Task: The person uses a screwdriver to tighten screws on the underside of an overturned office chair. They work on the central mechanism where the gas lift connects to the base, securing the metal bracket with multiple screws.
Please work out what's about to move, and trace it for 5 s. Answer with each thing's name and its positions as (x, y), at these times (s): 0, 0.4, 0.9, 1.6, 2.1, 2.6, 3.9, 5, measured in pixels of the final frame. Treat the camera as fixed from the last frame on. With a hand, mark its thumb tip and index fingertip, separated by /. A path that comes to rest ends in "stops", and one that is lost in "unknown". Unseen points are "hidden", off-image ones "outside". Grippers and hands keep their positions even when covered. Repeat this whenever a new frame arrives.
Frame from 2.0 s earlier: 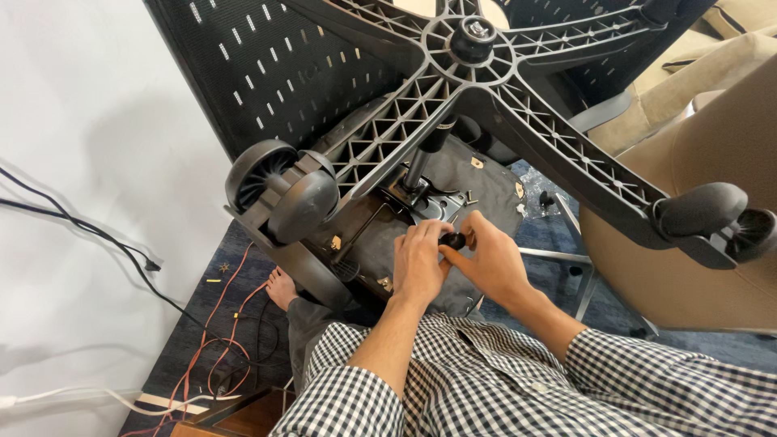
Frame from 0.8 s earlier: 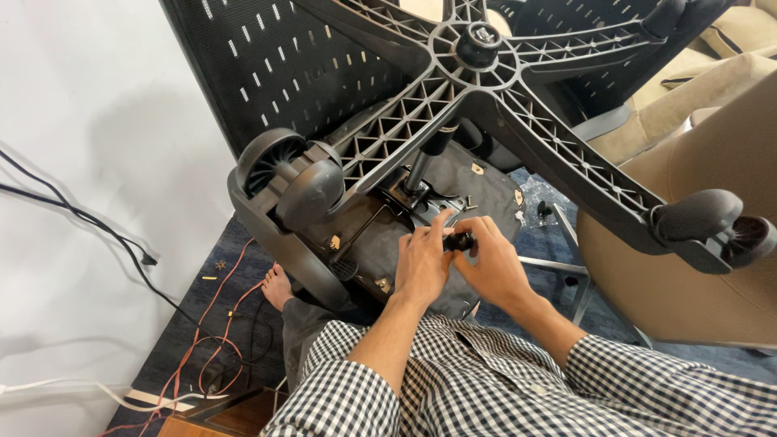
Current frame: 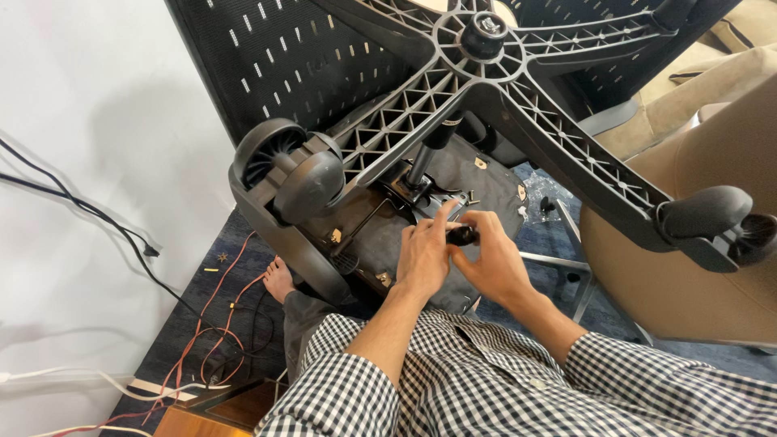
left hand: (448, 251)/(455, 199) (447, 251)/(456, 201) (450, 248)/(457, 215) (445, 254)/(451, 227) (444, 254)/(453, 222) (449, 252)/(457, 219) (444, 251)/(452, 222) (448, 262)/(451, 227)

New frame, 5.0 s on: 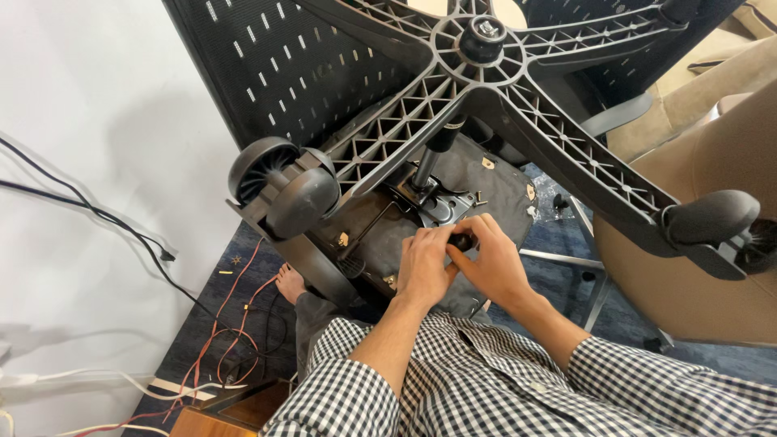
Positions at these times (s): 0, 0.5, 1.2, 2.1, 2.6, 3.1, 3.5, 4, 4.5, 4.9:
left hand: (453, 267)/(456, 232) (453, 260)/(454, 226) (451, 262)/(450, 235) (454, 258)/(451, 223) (457, 268)/(456, 233) (456, 261)/(455, 232) (452, 259)/(455, 226) (447, 262)/(455, 232) (446, 253)/(454, 224) (448, 260)/(452, 234)

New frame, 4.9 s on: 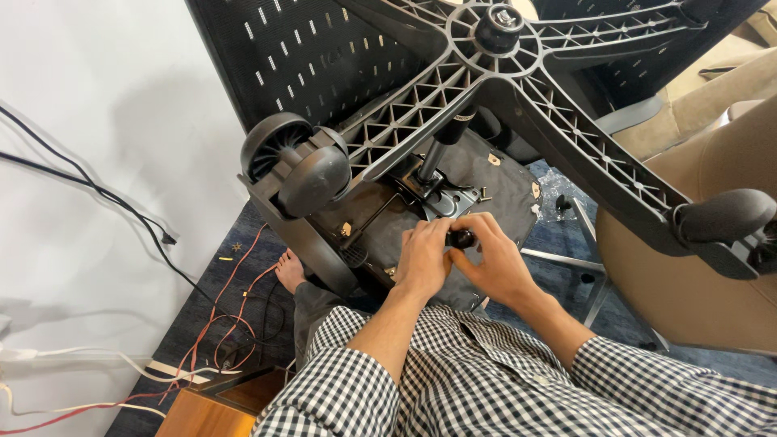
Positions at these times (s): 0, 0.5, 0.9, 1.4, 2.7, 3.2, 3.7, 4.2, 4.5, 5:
left hand: (448, 254)/(454, 227) (450, 251)/(458, 221) (453, 253)/(459, 222) (461, 254)/(460, 227) (457, 256)/(460, 227) (452, 254)/(461, 224) (450, 251)/(461, 218) (454, 247)/(463, 215) stops
right hand: (452, 254)/(458, 227) (453, 243)/(460, 221) (455, 248)/(466, 222) (457, 244)/(475, 227) (456, 251)/(477, 234) (455, 248)/(468, 226) stops

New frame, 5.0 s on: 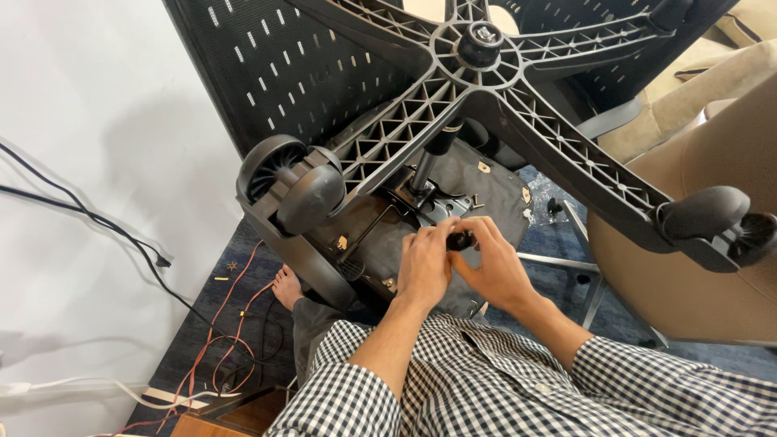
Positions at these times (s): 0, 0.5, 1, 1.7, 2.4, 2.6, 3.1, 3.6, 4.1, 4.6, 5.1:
left hand: (446, 255)/(456, 219) (447, 255)/(452, 221) (452, 266)/(452, 228) (445, 258)/(455, 218) (447, 264)/(453, 233) (448, 254)/(454, 223) (448, 259)/(454, 228) (449, 260)/(452, 231) (450, 258)/(452, 228) (447, 263)/(450, 237) (452, 264)/(451, 239)

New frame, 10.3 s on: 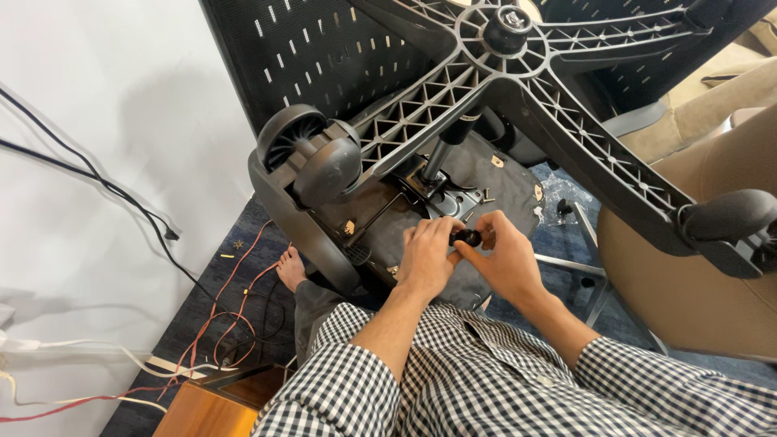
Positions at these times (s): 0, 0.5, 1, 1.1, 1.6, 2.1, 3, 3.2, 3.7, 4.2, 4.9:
right hand: (460, 248)/(480, 231) (457, 249)/(470, 225) (460, 249)/(467, 220) (459, 244)/(470, 217) (456, 247)/(473, 225) (457, 249)/(470, 228) (459, 251)/(467, 223) (457, 246)/(476, 225) (456, 250)/(473, 229) stops

